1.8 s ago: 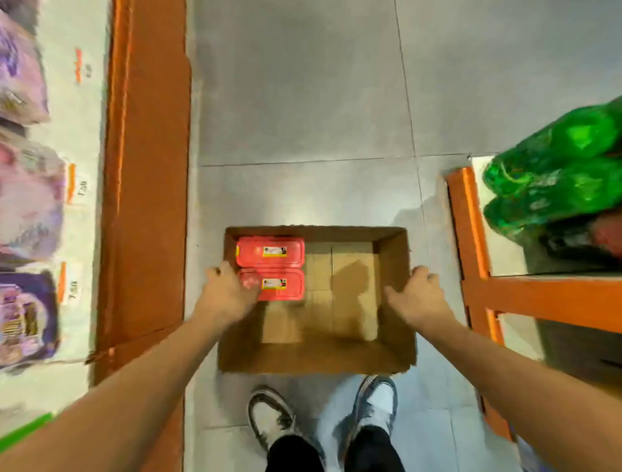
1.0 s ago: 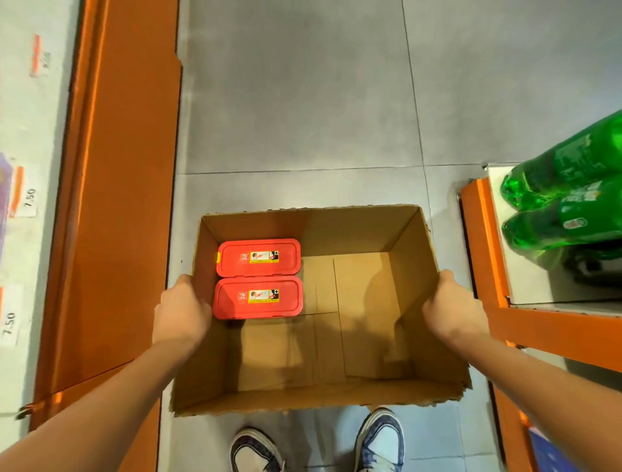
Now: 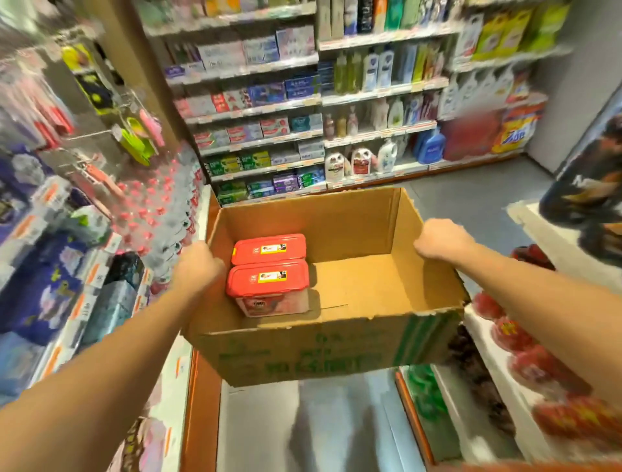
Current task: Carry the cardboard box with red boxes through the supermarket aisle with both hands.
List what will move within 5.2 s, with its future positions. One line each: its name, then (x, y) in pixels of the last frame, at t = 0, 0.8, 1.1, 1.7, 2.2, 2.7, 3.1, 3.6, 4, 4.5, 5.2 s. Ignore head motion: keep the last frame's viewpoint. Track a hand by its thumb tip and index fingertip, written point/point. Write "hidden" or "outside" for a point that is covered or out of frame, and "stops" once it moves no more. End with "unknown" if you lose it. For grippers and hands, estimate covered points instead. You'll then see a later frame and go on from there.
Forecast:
open cardboard box: (323, 287) (345, 154) (392, 110) (475, 59) (567, 47) outside outside (582, 50) (547, 72) (490, 114) (456, 164)
red-lidded OMO detergent box: (269, 287) (312, 144) (363, 103) (452, 51) (543, 39) (607, 37) (595, 42) (556, 57) (526, 79) (472, 120) (441, 167)
red-lidded OMO detergent box: (269, 250) (324, 126) (374, 88) (463, 39) (555, 27) (614, 28) (594, 36) (545, 53) (514, 77) (464, 116) (435, 164)
left hand: (210, 261)/(206, 263) (288, 116)/(286, 119) (342, 82)/(339, 85) (438, 38)/(433, 42) (525, 29)/(520, 32) (578, 36)/(576, 36) (566, 42)/(561, 45) (533, 55)/(528, 58) (503, 80)/(501, 82) (455, 120)/(452, 124) (428, 169)/(427, 170)
right hand: (417, 237)/(423, 239) (441, 142)/(440, 149) (482, 106)/(477, 106) (553, 55)/(550, 58) outside outside outside (608, 45)/(611, 47) (565, 70)/(569, 69) (513, 113)/(516, 113) (477, 163)/(477, 163)

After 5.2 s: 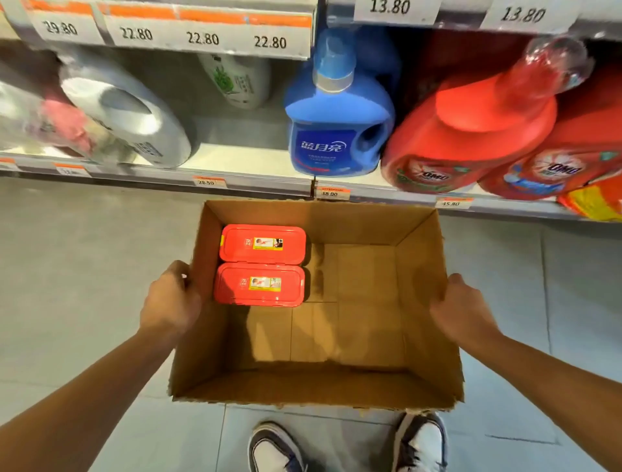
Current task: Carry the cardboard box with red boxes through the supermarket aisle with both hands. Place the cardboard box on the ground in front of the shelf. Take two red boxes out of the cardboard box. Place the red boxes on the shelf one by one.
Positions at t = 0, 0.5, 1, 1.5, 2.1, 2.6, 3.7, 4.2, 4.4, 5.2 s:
open cardboard box: (319, 305) (310, 292) (397, 249) stops
red-lidded OMO detergent box: (260, 285) (257, 270) (257, 269) (267, 273) (291, 286) (298, 295) hidden hidden hidden hidden
red-lidded OMO detergent box: (263, 244) (261, 232) (258, 231) (263, 233) (271, 241) (272, 250) hidden hidden hidden hidden
left hand: (196, 279)/(198, 277) (202, 264)/(201, 261) (231, 255)/(227, 231) (262, 250)/(255, 213) (261, 262)/(262, 216) (267, 273)/(258, 230) unknown
right hand: (439, 296)/(444, 288) (420, 291)/(427, 289) (299, 312)/(313, 271) (271, 293)/(291, 256) (306, 309)/(314, 262) (310, 318)/(315, 271) unknown

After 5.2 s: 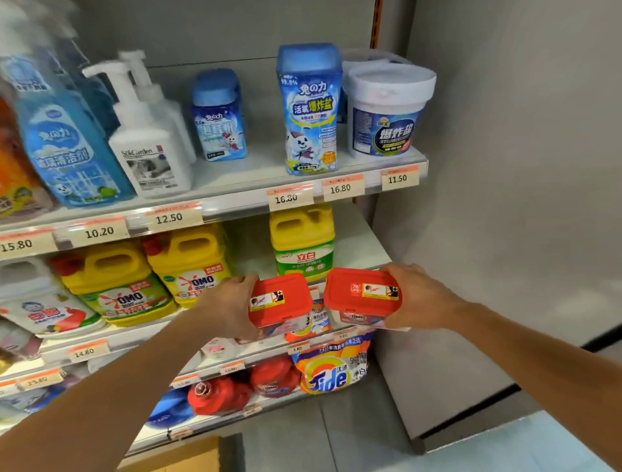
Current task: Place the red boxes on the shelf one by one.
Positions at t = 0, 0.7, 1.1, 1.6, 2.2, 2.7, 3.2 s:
red-lidded OMO detergent box: (363, 297) (373, 233) (368, 231) (365, 236) (366, 235) (376, 239) (376, 239)
red-lidded OMO detergent box: (274, 304) (283, 296) (282, 299) (291, 298) (307, 293) (322, 290) (352, 281)
left hand: (263, 335)/(258, 287) (273, 321)/(268, 276) (271, 329)/(264, 283) (281, 326)/(275, 281) (300, 317)/(295, 273) (315, 312)/(309, 269) (342, 301)/(336, 257)
right hand: (377, 325)/(375, 271) (389, 253)/(380, 215) (382, 250)/(362, 216) (377, 250)/(356, 218) (370, 253)/(362, 219) (383, 261)/(409, 220) (386, 277)/(386, 265)

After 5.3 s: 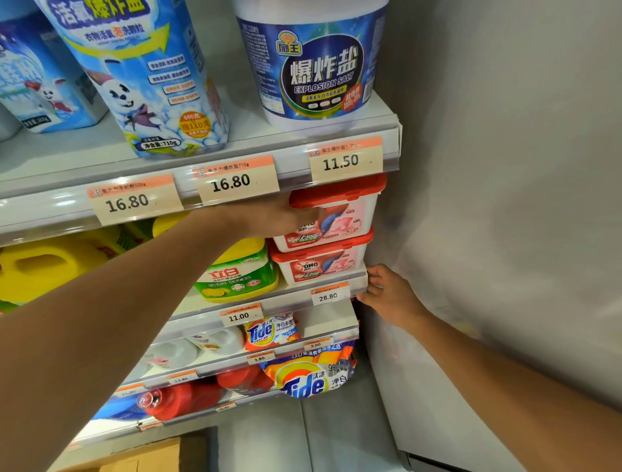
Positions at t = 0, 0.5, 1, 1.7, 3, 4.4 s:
right hand: (356, 296)/(362, 275) (360, 277)/(363, 263) (354, 235)/(361, 213) (348, 228)/(355, 210) (338, 246)/(354, 221) (339, 246)/(355, 222)

